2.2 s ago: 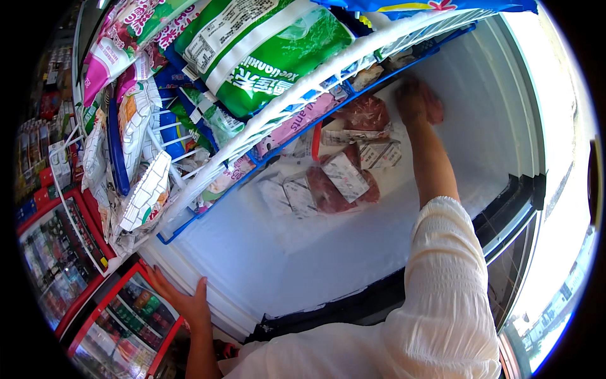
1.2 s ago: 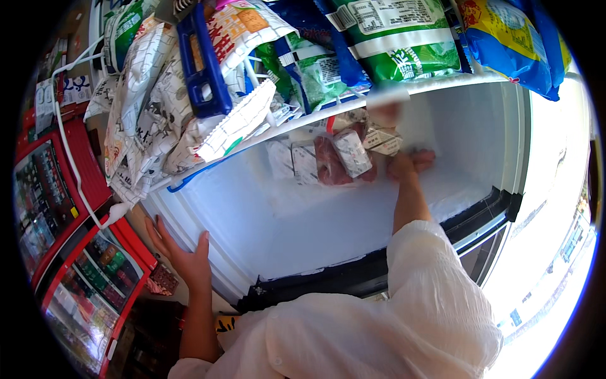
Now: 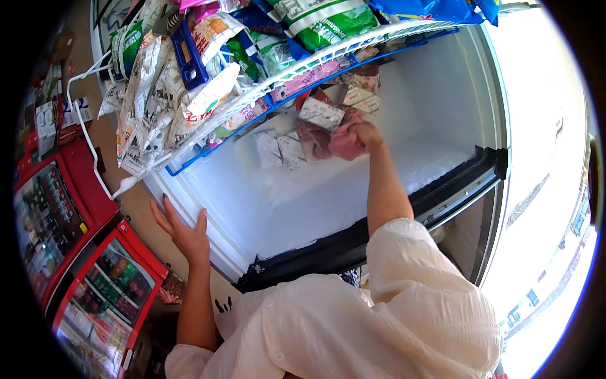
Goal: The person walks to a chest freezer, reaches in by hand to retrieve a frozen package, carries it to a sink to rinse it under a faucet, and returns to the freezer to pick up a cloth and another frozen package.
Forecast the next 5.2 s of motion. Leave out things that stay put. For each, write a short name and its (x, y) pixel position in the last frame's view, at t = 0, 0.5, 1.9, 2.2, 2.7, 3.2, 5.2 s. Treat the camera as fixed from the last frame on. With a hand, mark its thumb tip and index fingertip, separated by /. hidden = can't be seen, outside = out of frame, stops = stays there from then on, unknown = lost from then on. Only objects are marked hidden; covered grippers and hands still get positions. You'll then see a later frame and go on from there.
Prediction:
pink cloth: (347, 140) (398, 122) (333, 173) (321, 190) (240, 209) (240, 209) (248, 164)
white wrapped ice cream bar: (291, 149) (291, 149) (291, 149) (291, 149) (286, 146) (312, 141) (346, 159)
white wrapped ice cream bar: (268, 149) (268, 149) (268, 149) (268, 149) (268, 149) (289, 131) (359, 110)
right hand: (349, 125)/(348, 124) (378, 142)/(384, 126) (340, 166)/(343, 158) (330, 182)/(330, 182) (283, 179)/(276, 167) (282, 150)/(278, 144) (289, 144)/(286, 131)

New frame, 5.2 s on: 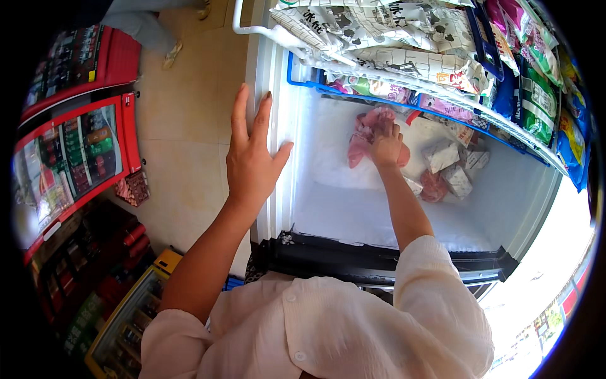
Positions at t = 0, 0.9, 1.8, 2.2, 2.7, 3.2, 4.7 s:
pink cloth: (371, 135) (324, 150) (347, 187) (354, 180) (377, 175) (379, 174) (371, 152)
left hand: (287, 144)/(269, 97) (287, 142)/(270, 95) (289, 139)/(274, 96) (320, 161)/(327, 141) (346, 162)/(341, 156) (333, 146)/(326, 144) (337, 149)/(324, 150)
right hand: (368, 137)/(373, 124) (325, 133)/(325, 129) (350, 166)/(345, 165) (386, 162)/(389, 158) (358, 166)/(363, 166) (367, 171)/(375, 174) (346, 150)/(345, 157)

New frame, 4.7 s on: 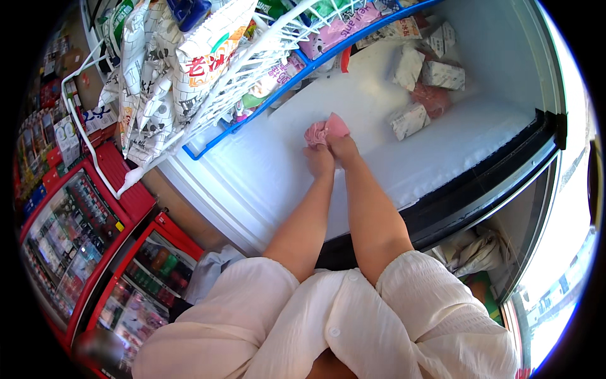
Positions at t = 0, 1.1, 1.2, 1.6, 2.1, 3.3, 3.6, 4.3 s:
pink cloth: (326, 132) (340, 145) (341, 148) (344, 151) (333, 149) (329, 145) (285, 177) (219, 336)
left hand: (318, 142)/(312, 150) (319, 141)/(316, 150) (321, 147)/(322, 156) (328, 156)/(328, 166) (320, 142)/(329, 147) (304, 141)/(339, 139) (248, 182)/(292, 155) (219, 343)/(212, 335)
right hand: (325, 137)/(334, 140) (337, 145)/(349, 147) (340, 144)/(353, 146) (341, 144)/(353, 146) (332, 146)/(340, 141) (323, 141)/(339, 134) (264, 187)/(293, 151) (219, 340)/(213, 332)

